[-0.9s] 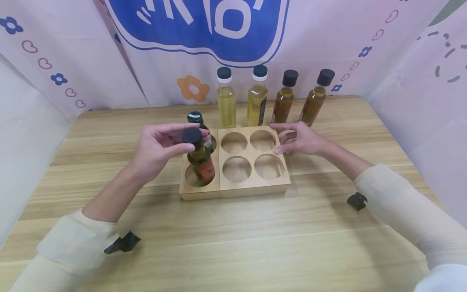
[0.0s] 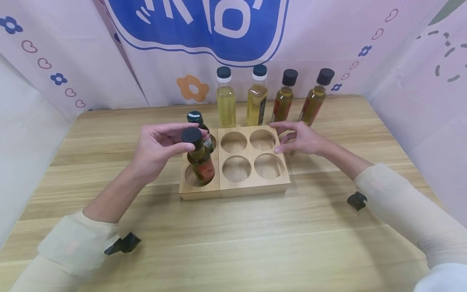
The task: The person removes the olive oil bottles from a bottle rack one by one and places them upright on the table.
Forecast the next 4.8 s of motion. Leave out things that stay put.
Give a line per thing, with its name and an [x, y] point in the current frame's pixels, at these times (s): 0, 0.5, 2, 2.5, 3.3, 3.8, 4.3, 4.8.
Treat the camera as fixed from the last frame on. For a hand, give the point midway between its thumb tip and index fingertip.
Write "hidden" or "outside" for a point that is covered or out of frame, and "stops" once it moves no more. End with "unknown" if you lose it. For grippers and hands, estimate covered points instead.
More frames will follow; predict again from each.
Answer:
olive oil bottle with red label and black cap: [201, 160] [201, 160] [196, 154] [192, 151] [184, 145] [175, 139] [167, 134] [161, 128]
left hand: [194, 136] [194, 136] [187, 122] [179, 115] [166, 106] [155, 97] [145, 90] [138, 84]

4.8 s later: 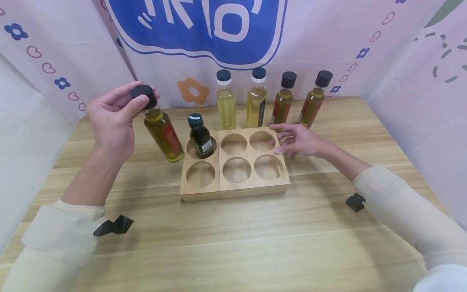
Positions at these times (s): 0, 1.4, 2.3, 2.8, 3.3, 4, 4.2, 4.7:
olive oil bottle with red label and black cap: [162, 130] [160, 122] [165, 116] [171, 112] [175, 111] [179, 110] [181, 109] [186, 109]
left hand: [140, 87] [141, 82] [148, 79] [155, 78] [158, 76] [165, 77] [168, 77] [174, 79]

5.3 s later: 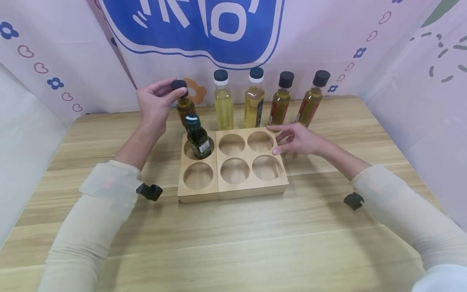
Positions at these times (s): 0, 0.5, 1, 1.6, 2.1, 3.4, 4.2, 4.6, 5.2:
left hand: [176, 83] [176, 84] [175, 86] [165, 84] [155, 81] [195, 122] stops

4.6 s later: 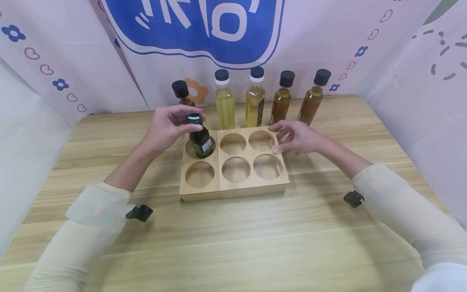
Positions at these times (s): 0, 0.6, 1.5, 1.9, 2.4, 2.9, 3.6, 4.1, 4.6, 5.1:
small dark green olive oil bottle: [200, 138] [200, 138] [198, 133] [194, 128] [188, 124] [180, 120] [172, 120] [167, 119] [164, 119] [163, 118]
left hand: [196, 120] [196, 120] [192, 112] [188, 107] [178, 99] [169, 94] [160, 94] [155, 93] stops

